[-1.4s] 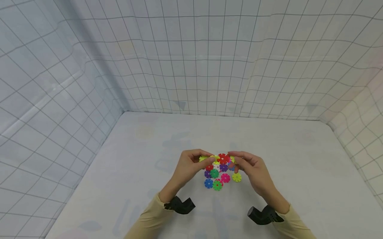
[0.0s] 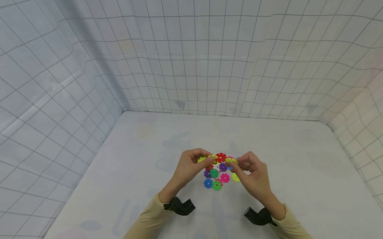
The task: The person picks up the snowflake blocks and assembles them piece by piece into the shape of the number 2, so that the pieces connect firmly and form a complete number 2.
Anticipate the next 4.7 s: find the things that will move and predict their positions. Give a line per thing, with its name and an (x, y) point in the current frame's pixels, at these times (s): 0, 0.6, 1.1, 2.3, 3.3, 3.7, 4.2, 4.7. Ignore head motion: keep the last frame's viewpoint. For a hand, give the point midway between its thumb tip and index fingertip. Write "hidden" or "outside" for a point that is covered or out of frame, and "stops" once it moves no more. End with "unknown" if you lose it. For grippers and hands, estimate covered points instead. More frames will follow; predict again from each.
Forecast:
red and yellow snowflake block assembly: (220, 158) (219, 157) (221, 158) (222, 158) (217, 154) (215, 152) stops
yellow snowflake block: (231, 161) (230, 161) (230, 160) (229, 160) (226, 158) (224, 155) stops
yellow snowflake block: (236, 177) (236, 177) (236, 177) (236, 177) (236, 177) (237, 177) (236, 171) (239, 165)
right hand: (227, 165) (225, 164) (226, 165) (224, 166) (231, 175) (230, 179) (229, 170) (233, 164)

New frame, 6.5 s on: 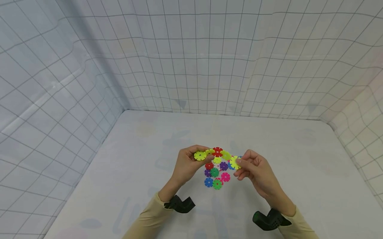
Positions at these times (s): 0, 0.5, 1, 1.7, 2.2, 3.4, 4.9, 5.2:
red and yellow snowflake block assembly: (217, 152) (218, 153) (215, 155) (212, 158) (211, 161) (213, 162) (232, 142) (232, 142)
yellow snowflake block: (226, 155) (226, 157) (220, 161) (217, 164) (217, 167) (219, 167) (240, 148) (240, 148)
yellow snowflake block: (236, 162) (235, 162) (230, 165) (227, 168) (226, 170) (224, 175) (244, 154) (244, 154)
left hand: (205, 155) (208, 157) (210, 160) (210, 165) (209, 169) (210, 159) (204, 182) (203, 182)
right hand: (234, 162) (233, 162) (227, 165) (224, 167) (223, 171) (220, 174) (240, 151) (240, 151)

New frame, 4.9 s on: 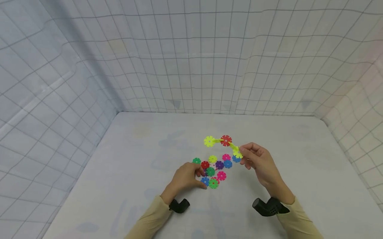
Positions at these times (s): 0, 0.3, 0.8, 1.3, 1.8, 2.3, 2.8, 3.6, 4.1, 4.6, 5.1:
yellow snowflake block: (233, 147) (233, 147) (234, 147) (233, 148) (228, 148) stops
yellow snowflake block: (238, 153) (238, 153) (239, 153) (238, 154) (233, 155) (230, 157) (227, 157) (226, 158) (226, 158) (226, 158) (229, 156)
blue snowflake block: (205, 181) (206, 181) (205, 181) (203, 170) (222, 162) (224, 165) (224, 165) (224, 168) (224, 167) (225, 166) (228, 165)
left hand: (199, 182) (199, 182) (197, 182) (197, 172) (213, 166) (216, 169) (216, 170) (218, 170) (217, 169) (218, 171) (213, 177)
right hand: (234, 149) (234, 150) (235, 149) (234, 150) (229, 152) (227, 154) (224, 156) (224, 157) (224, 156) (223, 156) (225, 153)

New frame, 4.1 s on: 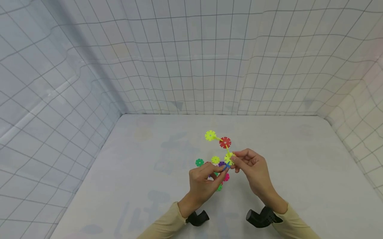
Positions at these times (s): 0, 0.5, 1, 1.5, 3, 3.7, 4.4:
light green snowflake block: (220, 188) (220, 188) (220, 188) (218, 185) (225, 177) (227, 174) (225, 173)
left hand: (220, 170) (221, 171) (216, 178) (213, 185) (217, 179) (218, 176) (217, 175)

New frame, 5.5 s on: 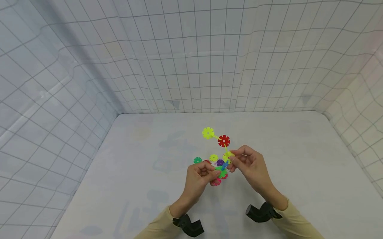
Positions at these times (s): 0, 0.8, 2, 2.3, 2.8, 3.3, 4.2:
red and yellow snowflake block assembly: (223, 141) (221, 141) (207, 135) (213, 130) (217, 127) (216, 128) (217, 134)
yellow snowflake block: (227, 149) (225, 148) (214, 139) (220, 135) (224, 131) (225, 132) (228, 137)
yellow snowflake block: (228, 157) (228, 155) (220, 145) (225, 141) (229, 136) (231, 136) (234, 141)
blue snowflake block: (225, 165) (227, 165) (220, 155) (225, 150) (230, 145) (233, 145) (239, 150)
light green snowflake block: (221, 172) (224, 172) (218, 163) (223, 157) (228, 153) (234, 155) (243, 160)
dark green snowflake block: (212, 171) (212, 171) (212, 171) (212, 171) (212, 171) (212, 170) (215, 162)
left hand: (212, 173) (215, 173) (208, 165) (203, 159) (207, 169) (205, 170) (207, 165)
right hand: (224, 157) (224, 153) (215, 166) (219, 160) (225, 155) (230, 154) (237, 156)

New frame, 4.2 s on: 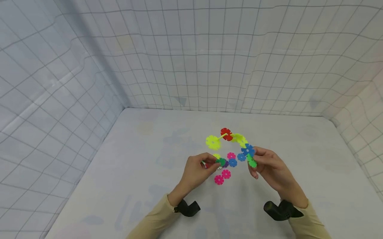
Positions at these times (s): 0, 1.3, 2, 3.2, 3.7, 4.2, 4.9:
red and yellow snowflake block assembly: (226, 134) (223, 129) (221, 130) (221, 127) (228, 124) (231, 125) (233, 128)
yellow snowflake block: (237, 137) (231, 134) (229, 135) (228, 131) (237, 128) (241, 128) (243, 130)
yellow snowflake block: (243, 142) (237, 139) (235, 141) (234, 136) (244, 131) (248, 132) (249, 133)
blue snowflake block: (248, 151) (237, 148) (236, 150) (236, 145) (248, 140) (253, 140) (255, 141)
light green snowflake block: (251, 161) (236, 157) (235, 159) (236, 153) (248, 149) (255, 149) (259, 150)
dark green snowflake block: (221, 162) (229, 164) (229, 166) (231, 161) (246, 157) (256, 157) (261, 158)
left hand: (213, 164) (222, 169) (222, 170) (220, 166) (217, 177) (215, 180) (213, 177)
right hand: (245, 157) (234, 159) (232, 164) (231, 158) (246, 151) (252, 150) (256, 150)

